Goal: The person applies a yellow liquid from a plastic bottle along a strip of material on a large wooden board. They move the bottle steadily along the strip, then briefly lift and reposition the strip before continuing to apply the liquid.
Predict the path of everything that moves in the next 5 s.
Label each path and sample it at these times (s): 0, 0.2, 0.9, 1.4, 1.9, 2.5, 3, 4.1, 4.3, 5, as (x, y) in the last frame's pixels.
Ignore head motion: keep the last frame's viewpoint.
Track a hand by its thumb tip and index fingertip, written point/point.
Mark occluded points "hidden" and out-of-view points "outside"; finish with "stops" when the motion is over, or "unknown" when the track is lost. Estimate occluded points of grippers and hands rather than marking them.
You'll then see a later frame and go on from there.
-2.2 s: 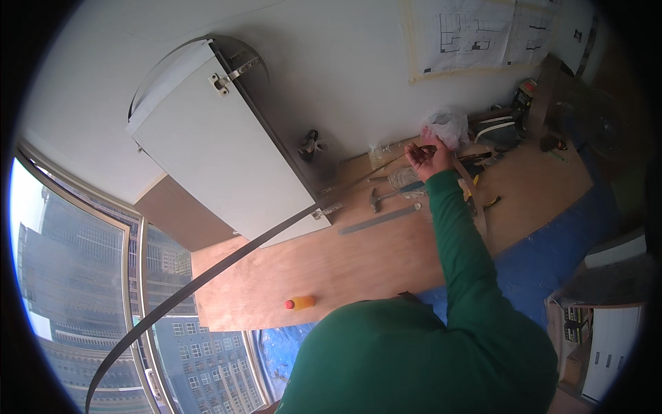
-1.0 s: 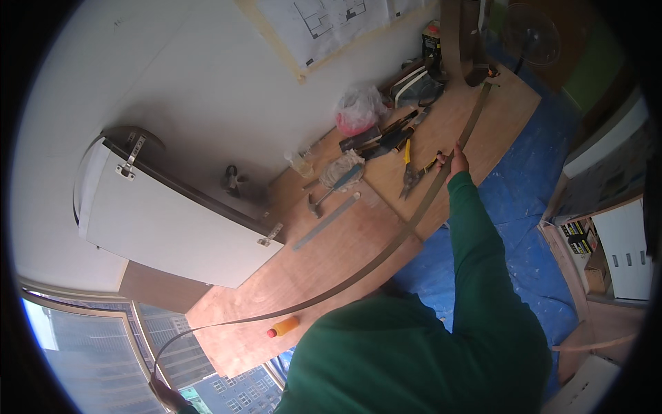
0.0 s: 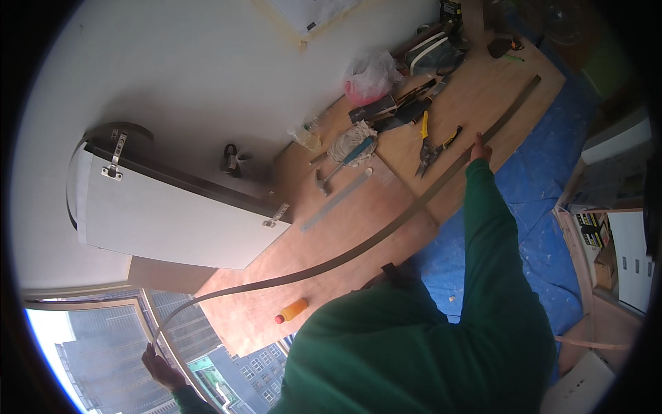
long brown edge banding strip: (357, 252) (356, 247) (344, 250) (329, 265) (317, 275) (335, 266) (344, 253) (377, 228) (374, 229) (300, 287)
left hand: (153, 357)/(145, 346) (167, 350)/(158, 336) (213, 346)/(208, 334) (233, 349)/(227, 339) (244, 337)/(241, 330) (260, 330)/(257, 322) (262, 316)/(259, 307) (297, 300)/(294, 288) (294, 304)/(289, 291) (253, 336)/(250, 329)
right hand: (473, 133)/(481, 146) (472, 133)/(482, 147) (447, 196)/(461, 186) (460, 198)/(474, 189) (467, 225)/(474, 219) (421, 311)/(436, 300) (420, 327)/(436, 320) (433, 324)/(446, 317) (443, 322)/(454, 313) (317, 314)/(321, 312)

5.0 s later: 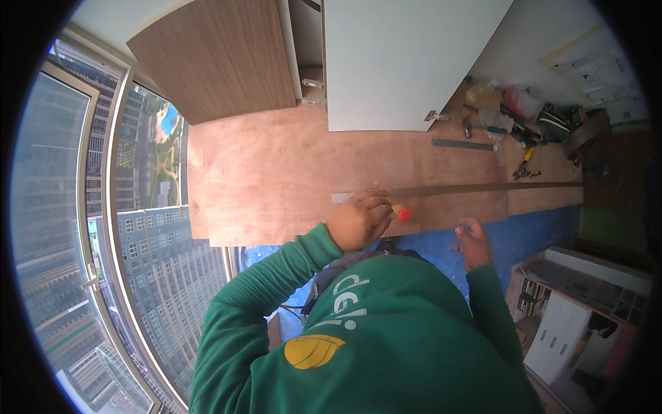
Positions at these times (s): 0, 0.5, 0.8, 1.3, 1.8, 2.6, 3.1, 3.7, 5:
left hand: (388, 218)/(393, 206) (431, 245)/(448, 245) (400, 236)/(420, 212) (414, 258)/(430, 246) (418, 264)/(421, 256) (341, 215)/(345, 210) (369, 228)/(361, 233) (405, 270)/(412, 263) (423, 292)/(420, 280)
right hand: (461, 227)/(456, 226) (415, 178)/(355, 207) (388, 248)/(381, 202) (378, 231)/(395, 233) (394, 222)/(402, 231) (453, 213)/(458, 223) (450, 240)/(456, 253) (435, 217)/(445, 224) (441, 212)/(451, 215)

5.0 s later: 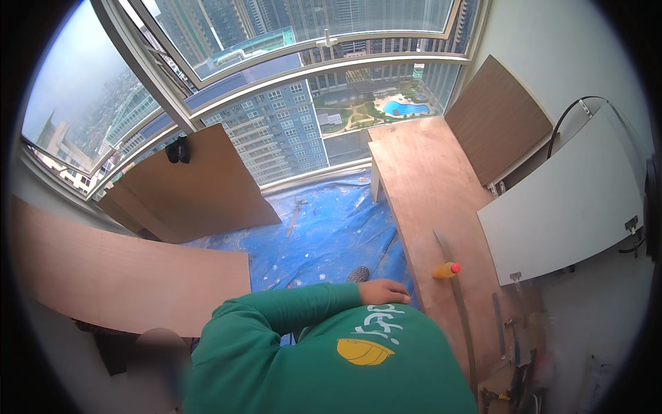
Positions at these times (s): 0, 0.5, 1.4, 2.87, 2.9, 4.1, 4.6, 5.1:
red-capped plastic bottle of yellow liquid: (446, 271) (446, 271) (446, 271) (446, 271) (446, 271) (446, 271) (447, 269) (473, 305)
right hand: (435, 334)/(434, 344) (432, 345)/(430, 355) (427, 354)/(425, 363) (411, 358)/(412, 364) (407, 361)/(407, 367) (439, 305)/(417, 295) (446, 287)/(436, 274) (463, 317)/(466, 319)

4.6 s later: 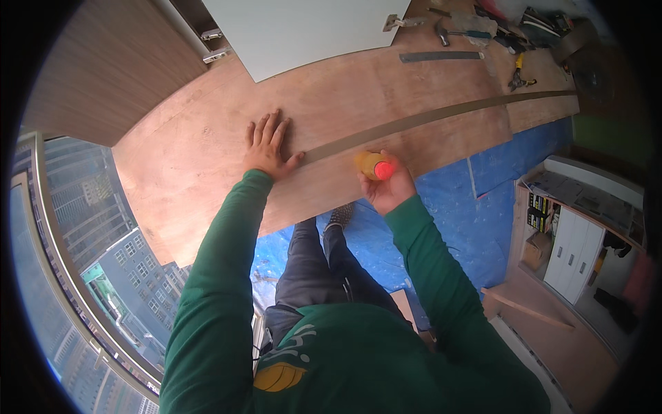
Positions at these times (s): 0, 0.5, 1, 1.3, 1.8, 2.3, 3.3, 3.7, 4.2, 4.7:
red-capped plastic bottle of yellow liquid: (374, 166) (454, 140) (453, 120) (455, 122) (452, 120) (455, 121) (441, 123) (446, 120) (444, 122) (463, 122)
right hand: (389, 148)/(364, 158) (454, 145)/(451, 130) (454, 117)/(459, 109) (468, 116)/(460, 112) (452, 116)/(460, 111) (464, 114)/(461, 113) (429, 121)/(441, 116) (434, 118)/(445, 113) (431, 120)/(442, 115) (463, 114)/(469, 115)

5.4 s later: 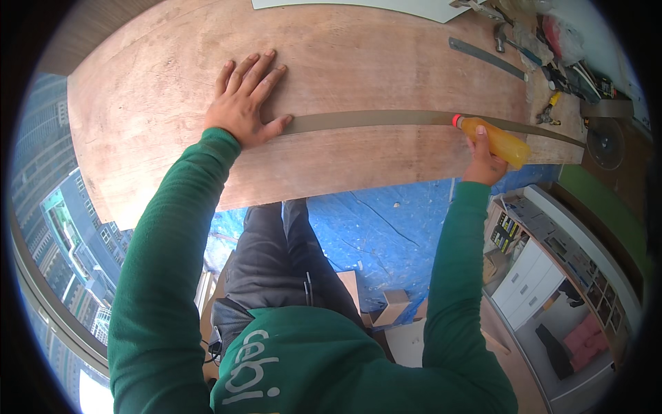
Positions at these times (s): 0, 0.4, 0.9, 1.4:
red-capped plastic bottle of yellow liquid: (494, 141) (494, 134) (495, 133) (505, 131)
right hand: (481, 126)/(490, 125) (477, 120)/(486, 120) (479, 121)/(488, 122) (490, 116)/(498, 117)

